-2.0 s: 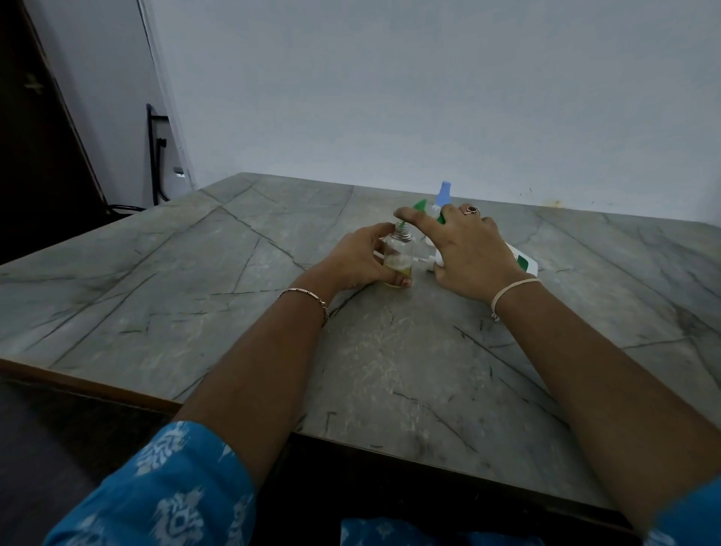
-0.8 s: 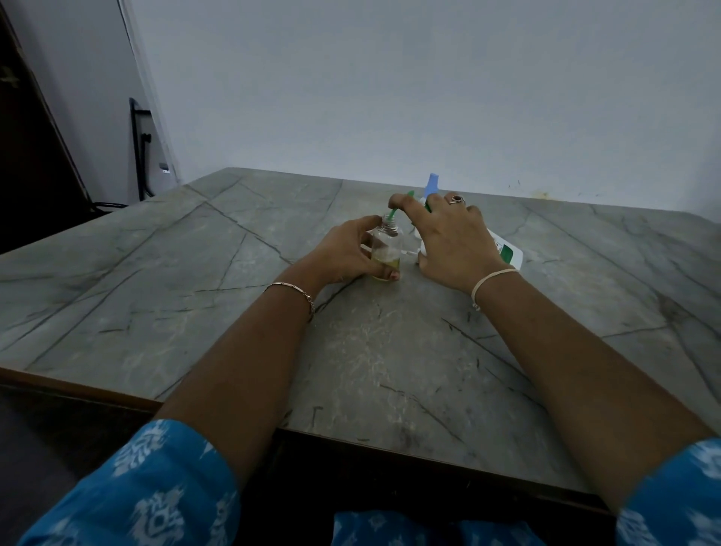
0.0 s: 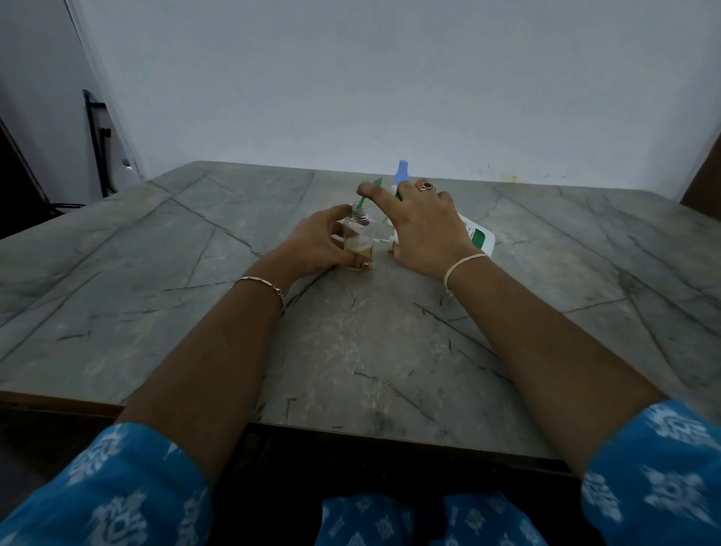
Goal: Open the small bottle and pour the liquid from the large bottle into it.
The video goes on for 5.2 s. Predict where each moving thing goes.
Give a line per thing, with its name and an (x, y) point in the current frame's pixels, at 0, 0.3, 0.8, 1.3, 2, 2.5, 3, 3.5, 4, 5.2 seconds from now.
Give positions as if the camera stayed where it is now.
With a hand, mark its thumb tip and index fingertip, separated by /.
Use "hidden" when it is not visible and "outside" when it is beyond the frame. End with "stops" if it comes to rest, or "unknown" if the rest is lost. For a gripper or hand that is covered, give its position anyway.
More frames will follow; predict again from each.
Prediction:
left hand: (370, 266)/(356, 211) (370, 266)/(362, 215) (376, 267)/(365, 217) (382, 265)/(366, 213) (383, 268)/(369, 214) (383, 268)/(366, 214) (383, 268)/(369, 216) (383, 267)/(372, 217) (382, 266)/(370, 214) (385, 267)/(366, 213)
right hand: (398, 234)/(366, 181) (395, 235)/(369, 186) (395, 235)/(372, 188) (401, 239)/(372, 183) (402, 237)/(378, 189) (401, 238)/(372, 183) (402, 236)/(375, 185) stops

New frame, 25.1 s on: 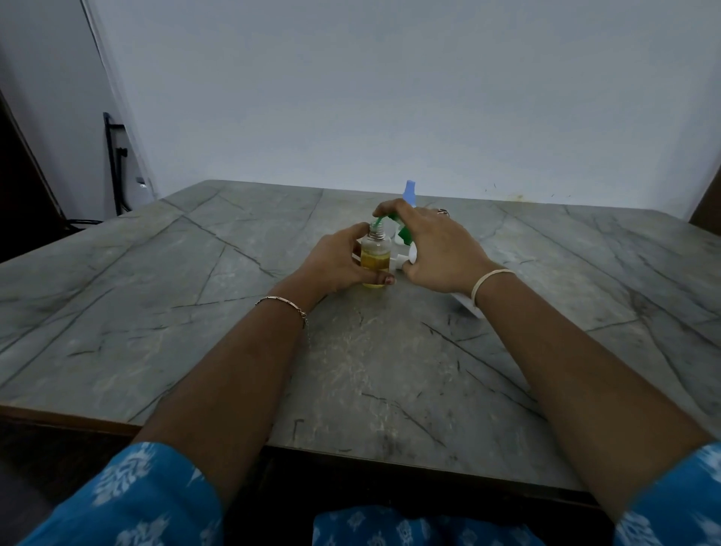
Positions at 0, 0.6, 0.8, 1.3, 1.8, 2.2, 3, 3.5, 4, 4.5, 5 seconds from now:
right hand: (397, 264)/(378, 213) (392, 266)/(378, 195) (397, 266)/(385, 203) (394, 261)/(386, 206) (393, 261)/(387, 209) (398, 264)/(387, 205) (395, 263)/(386, 207) (389, 264)/(378, 206) (392, 261)/(381, 212) stops

